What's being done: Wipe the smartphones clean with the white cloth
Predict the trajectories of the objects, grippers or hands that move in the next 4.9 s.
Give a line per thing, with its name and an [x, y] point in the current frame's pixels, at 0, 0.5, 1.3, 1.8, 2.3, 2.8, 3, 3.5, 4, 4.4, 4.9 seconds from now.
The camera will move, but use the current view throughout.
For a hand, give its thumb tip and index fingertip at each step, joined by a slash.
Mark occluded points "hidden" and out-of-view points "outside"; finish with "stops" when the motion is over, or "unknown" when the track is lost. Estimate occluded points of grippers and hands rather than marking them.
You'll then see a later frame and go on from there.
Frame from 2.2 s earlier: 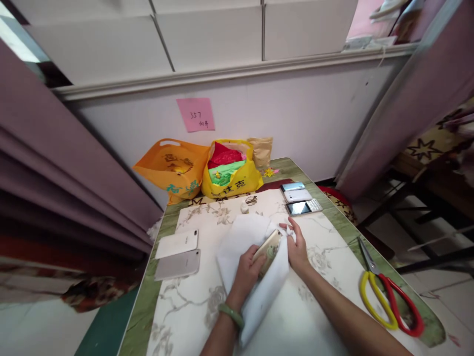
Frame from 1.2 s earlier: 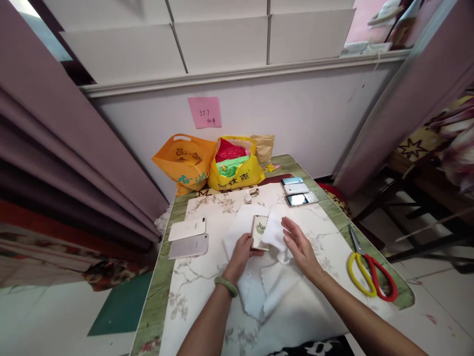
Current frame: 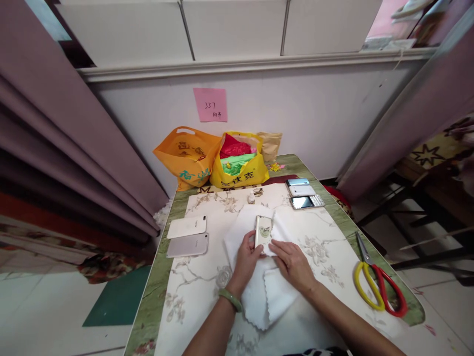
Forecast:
gold smartphone with ring holder: [263, 234] [266, 244] [267, 245] [268, 240] [271, 241] [271, 241] [269, 238] [267, 243] stops
white cloth: [261, 269] [265, 265] [267, 266] [268, 268] [271, 272] [273, 272] [272, 270] [271, 270] [265, 269] [270, 270] [269, 273]
left hand: [264, 245]/[257, 231] [263, 244]/[262, 234] [263, 245]/[261, 237] [263, 245]/[262, 235] [273, 262]/[263, 235] [259, 227]/[276, 224] [262, 231]/[261, 220] [267, 242]/[267, 245] [265, 244]/[267, 245] [265, 243]/[266, 245] [267, 245]/[265, 248]
right hand: [278, 255]/[269, 245] [272, 224]/[270, 220] [278, 229]/[269, 226] [281, 249]/[273, 246] [298, 238]/[290, 234] [298, 239]/[290, 235] [298, 239]/[291, 235] [281, 247]/[275, 246] [261, 225]/[256, 226] [279, 242]/[270, 241] [272, 239]/[264, 238]

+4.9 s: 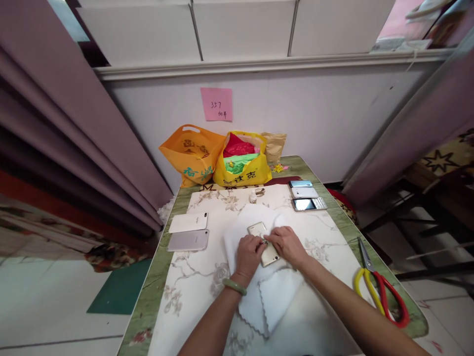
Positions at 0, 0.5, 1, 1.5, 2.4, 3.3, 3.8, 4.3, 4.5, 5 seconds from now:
gold smartphone with ring holder: [264, 243] [264, 244] [264, 241] [265, 244] [268, 253] [307, 201] [308, 201] [310, 204] stops
white cloth: [264, 272] [267, 272] [272, 277] [272, 277] [272, 277] [272, 277] [272, 277] [263, 285] [259, 289] [266, 300]
left hand: [265, 245]/[263, 248] [265, 245]/[263, 248] [263, 235]/[266, 235] [262, 238]/[260, 237] [268, 228]/[272, 239] [270, 269]/[274, 251] [271, 270]/[274, 252] [278, 279]/[278, 255] [274, 279]/[280, 260] [190, 245]/[192, 243]
right hand: [271, 240]/[263, 237] [278, 241]/[269, 238] [283, 236]/[281, 225] [276, 245]/[280, 255] [277, 244]/[277, 251] [310, 203]/[313, 208] [311, 202]/[311, 209] unknown

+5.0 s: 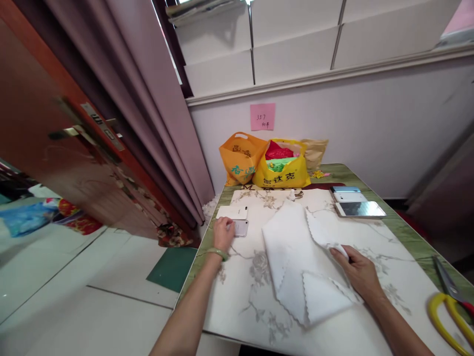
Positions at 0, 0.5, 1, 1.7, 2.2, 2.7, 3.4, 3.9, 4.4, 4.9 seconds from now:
white cloth: [307, 264] [309, 266] [308, 263] [315, 266] [293, 254] stops
silver-lilac smartphone with white front: [233, 228] [233, 228] [236, 238] [277, 230] [280, 232] [282, 233] [282, 228] [284, 230] [286, 230] [289, 232]
small spray bottle: [292, 196] [292, 196] [292, 196] [292, 196] [292, 196] [292, 193] [314, 228] [311, 233] [303, 235] [309, 233]
left hand: [234, 224]/[236, 223] [240, 238]/[235, 225] [244, 248]/[241, 230] [262, 215]/[282, 217] [269, 219]/[283, 220] [270, 218]/[288, 221] [275, 220]/[288, 218] [275, 220]/[291, 220] [278, 221]/[290, 220] [282, 222]/[295, 222]
right hand: [333, 252]/[334, 253] [334, 252]/[334, 254] [342, 247]/[351, 236] [366, 241]/[368, 239] [304, 261]/[298, 253] [287, 194]/[291, 191] [313, 212]/[306, 200] [306, 227]/[306, 217] [298, 231]/[295, 221] [306, 228]/[304, 217]

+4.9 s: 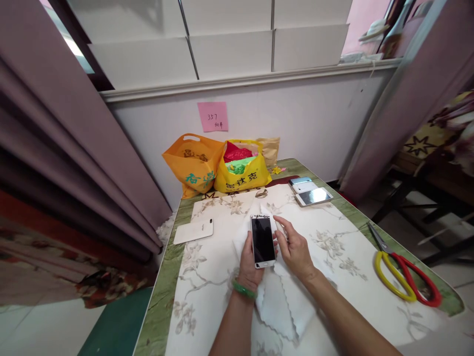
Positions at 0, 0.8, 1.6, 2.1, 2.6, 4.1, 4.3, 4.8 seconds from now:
silver-lilac smartphone with white front: [263, 240] [255, 240] [261, 240] [257, 240] stops
small spray bottle: [282, 235] [277, 251] [278, 241] [276, 244] [280, 238] [312, 202] [323, 208] [321, 211]
left hand: [254, 232]/[267, 227] [245, 233]/[262, 230] [251, 232]/[262, 228] [249, 234]/[257, 231] [244, 234]/[259, 230] [244, 231]/[255, 226] stops
right hand: [279, 233]/[275, 221] [275, 253]/[267, 241] [276, 240]/[270, 227] [273, 241]/[265, 230] [278, 237]/[275, 222] [305, 204]/[308, 198] [317, 210]/[320, 207] [312, 216]/[318, 212]

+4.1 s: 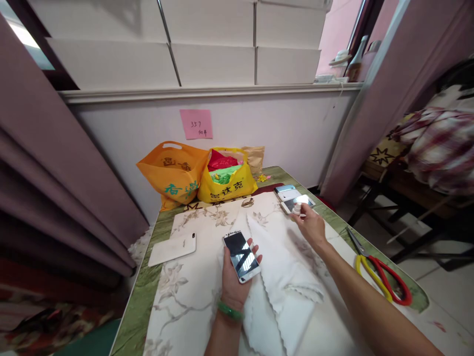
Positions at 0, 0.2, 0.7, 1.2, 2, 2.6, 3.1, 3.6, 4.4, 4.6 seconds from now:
white cloth: [273, 283] [273, 283] [273, 283] [273, 283] [275, 306] [284, 335] [284, 311] [282, 317] [282, 340] [282, 336]
silver-lilac smartphone with white front: [241, 255] [242, 254] [242, 257] [242, 257] [237, 273] [228, 262] [240, 266] [251, 267] stops
small spray bottle: [298, 212] [308, 217] [307, 220] [260, 213] stops
left hand: [231, 246]/[243, 239] [232, 246]/[243, 239] [232, 248]/[243, 240] [232, 247]/[244, 240] [227, 262]/[239, 254] [213, 258]/[225, 244] [227, 256]/[242, 247] [238, 255]/[252, 249] [244, 256]/[255, 252] [244, 257]/[253, 250]
right hand: [292, 213]/[295, 208] [303, 219]/[306, 216] [299, 225]/[304, 220] [260, 218]/[261, 214] [255, 261]/[250, 250] [269, 320]/[266, 305] [312, 227]/[302, 233] [302, 238]/[302, 236] [256, 288]/[243, 272] [257, 269]/[250, 247]

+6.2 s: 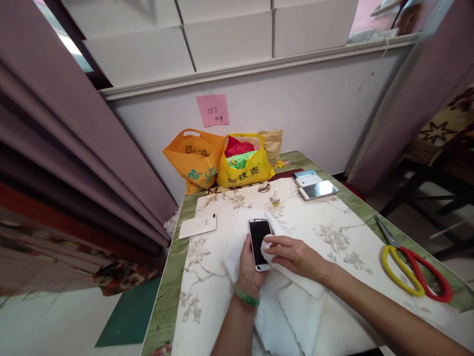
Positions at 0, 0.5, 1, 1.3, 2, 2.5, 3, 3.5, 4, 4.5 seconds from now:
white cloth: [278, 287] [278, 283] [277, 284] [279, 279] [287, 280] [288, 281] [287, 280] [286, 277] [284, 279] [284, 282]
silver-lilac smartphone with white front: [262, 244] [253, 242] [257, 243] [268, 246] [265, 242] [266, 242] [266, 242] [265, 241] [263, 239] [267, 244]
left hand: [255, 234]/[267, 232] [246, 233]/[257, 227] [251, 234]/[262, 233] [260, 236]/[265, 236] [259, 235]/[264, 234] [260, 235]/[267, 233] [262, 235]/[268, 234] [259, 234]/[266, 230] [257, 233]/[263, 229] [262, 235]/[269, 231]
right hand: [275, 257]/[264, 252] [271, 245]/[271, 239] [266, 267]/[256, 261] [274, 241]/[265, 233] [275, 258]/[264, 249] [275, 265]/[263, 256] [275, 262]/[263, 252] [275, 254]/[264, 244] [274, 253]/[263, 245] [275, 250]/[264, 236]

